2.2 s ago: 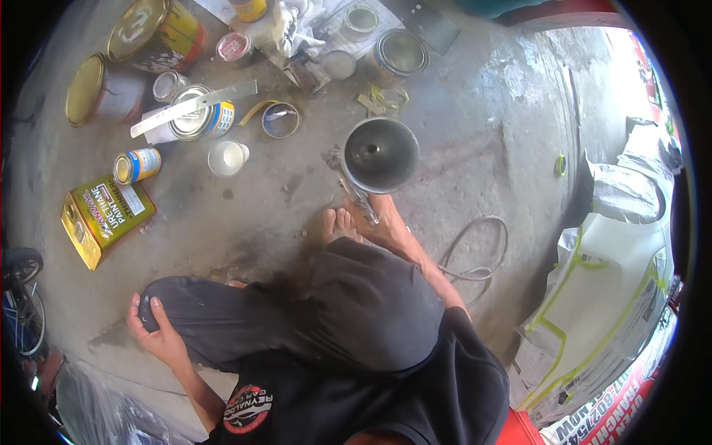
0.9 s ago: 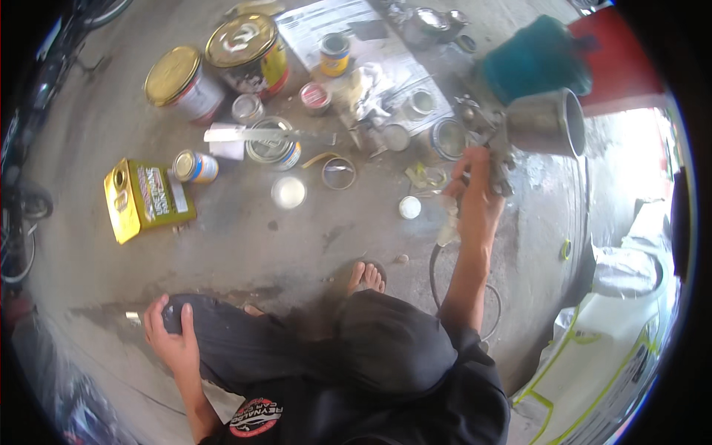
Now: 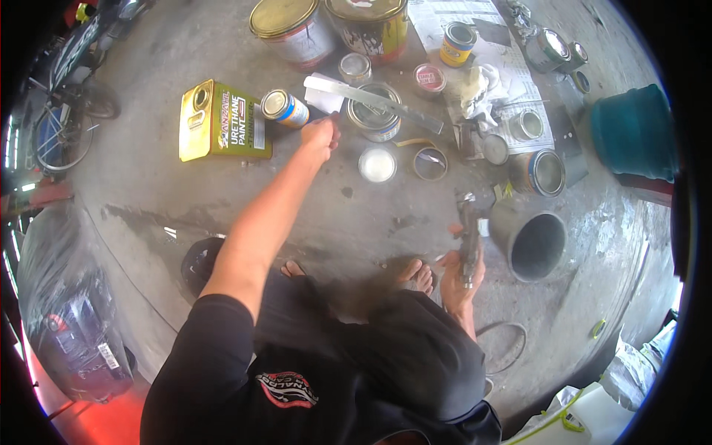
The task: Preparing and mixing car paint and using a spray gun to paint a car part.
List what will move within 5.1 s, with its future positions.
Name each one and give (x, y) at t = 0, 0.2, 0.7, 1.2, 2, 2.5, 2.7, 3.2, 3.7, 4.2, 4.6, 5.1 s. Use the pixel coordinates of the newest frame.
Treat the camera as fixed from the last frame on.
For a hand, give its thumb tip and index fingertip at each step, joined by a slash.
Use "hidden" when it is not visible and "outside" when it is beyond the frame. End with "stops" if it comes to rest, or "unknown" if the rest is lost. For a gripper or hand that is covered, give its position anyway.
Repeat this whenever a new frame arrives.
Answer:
metal spray gun with cup: (506, 239) (470, 239) (442, 229) (372, 221) (348, 259) (370, 264) stops
white paper cone strainer: (323, 96) (318, 95) (316, 102) (338, 170) (320, 210) (304, 216) (300, 213) (308, 210) (331, 210) (339, 207) stops
clear plastic mixing cup: (377, 165) (377, 165) (377, 165) (377, 165) (377, 165) (377, 165) (378, 166) (392, 184) (365, 205) (364, 201) (360, 198) (376, 201)
left hand: (339, 118)/(337, 124) (330, 106)/(328, 115) (318, 121)/(313, 124) (304, 225)/(292, 213) (339, 239)/(327, 223) (329, 235)/(304, 212) (325, 232)/(292, 206) (339, 230)/(302, 199) (362, 229)/(329, 188) (370, 229)/(337, 185) stops
right hand: (454, 250)/(464, 226) (429, 258)/(442, 230) (409, 263)/(417, 238) (366, 261)/(375, 229) (337, 267)/(342, 232) (380, 204)/(407, 173) (371, 179)/(396, 152) (395, 191)/(416, 155) (420, 204)/(404, 156) (435, 198)/(406, 158) (427, 197)/(391, 164) (417, 196)/(400, 175)

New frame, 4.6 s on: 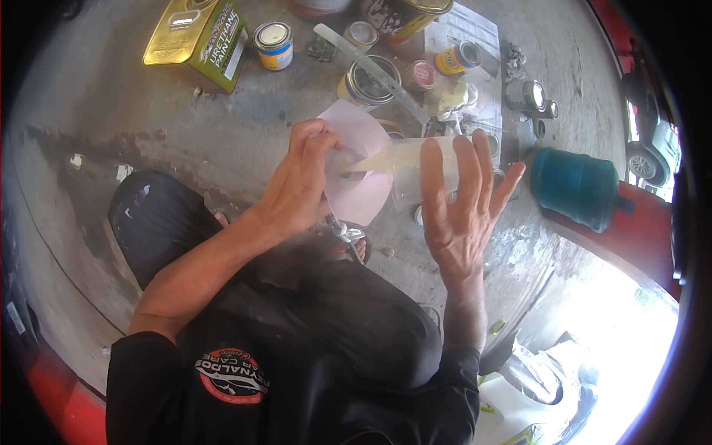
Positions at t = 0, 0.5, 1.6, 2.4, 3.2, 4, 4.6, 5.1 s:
metal spray gun with cup: (343, 231) (343, 231) (343, 221) (377, 204) (365, 205) (373, 234) (380, 186) (371, 173)
white paper cone strainer: (354, 164) (351, 162) (354, 157) (463, 180) (471, 71) (487, 98) stops
clear plastic mixing cup: (414, 167) (410, 173) hidden (361, 127) stops
round spray gun cup lid: (452, 154) (452, 154) (452, 154) (452, 154) (452, 154) (467, 153) (453, 185) (435, 170)
left hand: (346, 192)/(342, 139) (346, 191)/(341, 139) (354, 181)/(353, 127) (430, 200)/(443, 190) (466, 87)/(460, 70) (466, 171)/(474, 142) (436, 208)/(456, 171) (418, 198)/(449, 146)
right hand: (429, 182)/(425, 144) (410, 177)/(423, 156) (346, 203)/(359, 168) (377, 209)/(389, 193) (360, 233)/(373, 217) (364, 248)/(378, 235) (374, 217)/(391, 201) (365, 225)/(387, 200)

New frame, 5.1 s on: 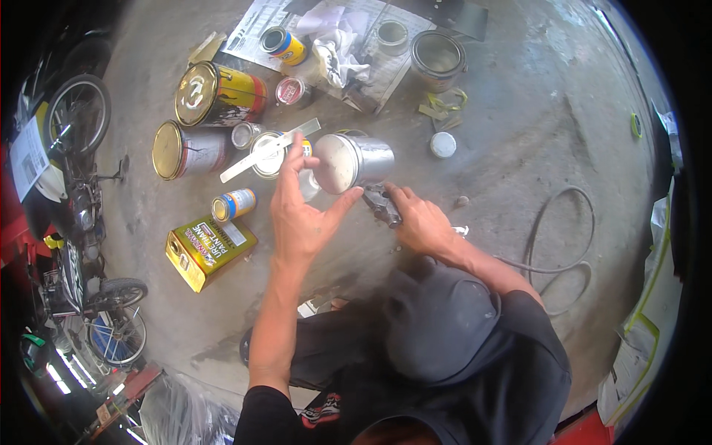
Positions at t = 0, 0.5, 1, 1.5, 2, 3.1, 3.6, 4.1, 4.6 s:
metal spray gun with cup: (370, 176) (367, 182) (439, 94) outside outside hidden hidden hidden hidden
round spray gun cup lid: (335, 164) (330, 169) (453, 35) hidden hidden hidden hidden hidden hidden
left hand: (357, 192)/(310, 144) (362, 185)/(343, 136) (445, 251)/(452, 200) (410, 258)/(408, 222) (402, 256)/(399, 222) (301, 421)/(252, 346) unknown
right hand: (397, 222)/(391, 186) (390, 225)/(387, 193) (426, 173)/(421, 151) (542, 19)/(511, 52) outside/(490, 23) unknown

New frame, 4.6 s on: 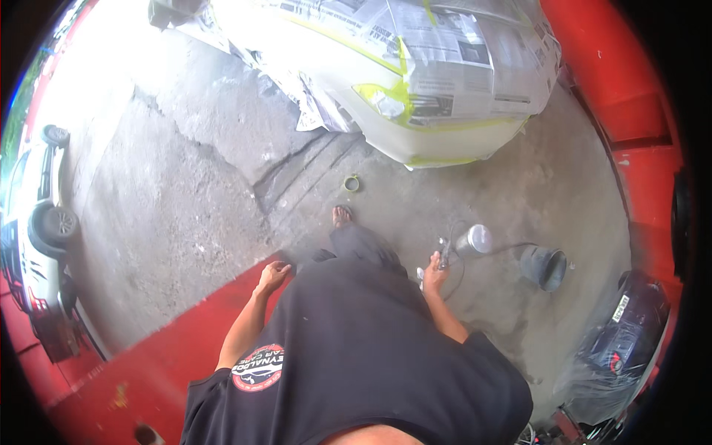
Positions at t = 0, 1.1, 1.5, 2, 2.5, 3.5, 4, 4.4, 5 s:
metal spray gun with cup: (459, 246) (397, 259) (402, 223) (369, 209) (325, 173) (318, 166) (331, 165) (327, 165) (320, 174)
round spray gun cup lid: (479, 238) (422, 283) (435, 241) (397, 220) (352, 189) (344, 187) (354, 185) (340, 184) (327, 198)
left hand: (291, 267)/(284, 264) (253, 166)/(253, 161) (237, 171)/(237, 162) (232, 198)/(234, 169) (220, 184)/(216, 161) (219, 182)/(214, 167) (252, 143)/(253, 122) (273, 135)/(277, 118) (278, 130)/(283, 116)
right hand: (433, 251)/(434, 256) (372, 235)/(374, 236) (386, 218)/(382, 211) (354, 212)/(345, 209) (305, 180)/(301, 172) (297, 180)/(294, 156) (308, 174)/(312, 163) (303, 173)/(313, 159) (297, 181)/(310, 164)

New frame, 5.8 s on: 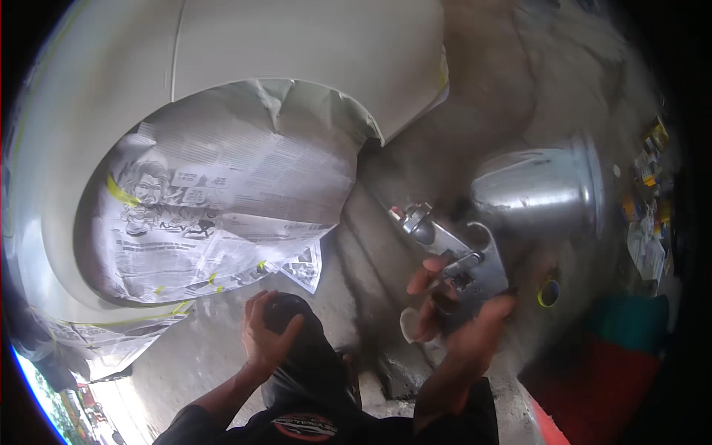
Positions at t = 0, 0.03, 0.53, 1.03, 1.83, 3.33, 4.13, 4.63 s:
metal spray gun with cup: (495, 222) (495, 221) (500, 207) (530, 208) (530, 208) (519, 208) (513, 207) (513, 206)
round spray gun cup lid: (595, 186) (592, 188) (592, 174) (610, 184) (607, 185) (598, 182) stops
left hand: (297, 321)/(273, 295) (298, 321)/(274, 295) (283, 314)/(280, 297) (388, 140)/(382, 106) (396, 137)/(375, 95) (394, 128)/(371, 83) (388, 121)/(372, 76) (395, 139)/(383, 92)
right hand: (527, 298)/(430, 268) (524, 300)/(429, 271) (513, 286)/(434, 251) (554, 283)/(467, 246) (552, 282)/(469, 245) (539, 284)/(457, 249) (534, 281)/(455, 249) (533, 279)/(453, 250)

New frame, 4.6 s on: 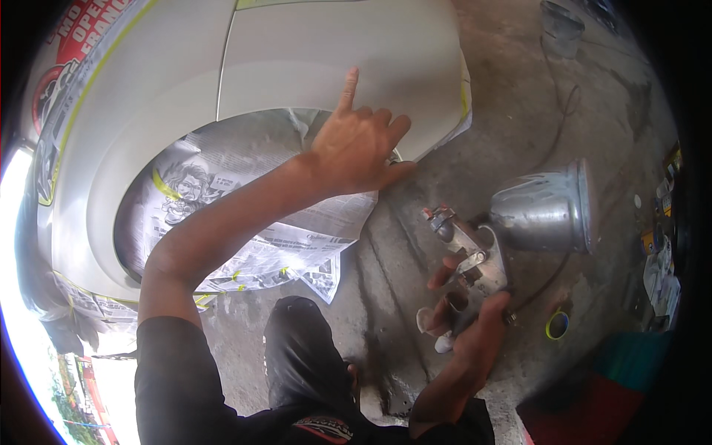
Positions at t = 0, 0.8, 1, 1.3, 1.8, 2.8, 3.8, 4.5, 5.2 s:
left hand: (407, 163)/(399, 120) (367, 174)/(360, 138) (363, 158)/(358, 121) (360, 155)/(353, 120) (375, 170)/(365, 132) (386, 170)/(373, 134) (367, 177)/(349, 143) (371, 176)/(357, 139) (351, 145)/(325, 59)
right hand: (516, 299)/(451, 269) (516, 293)/(451, 266) (514, 292)/(450, 267) (514, 290)/(450, 267) (512, 289)/(449, 268) (504, 289)/(450, 261) (505, 292)/(451, 261) (499, 291)/(446, 262) (505, 311)/(450, 265)

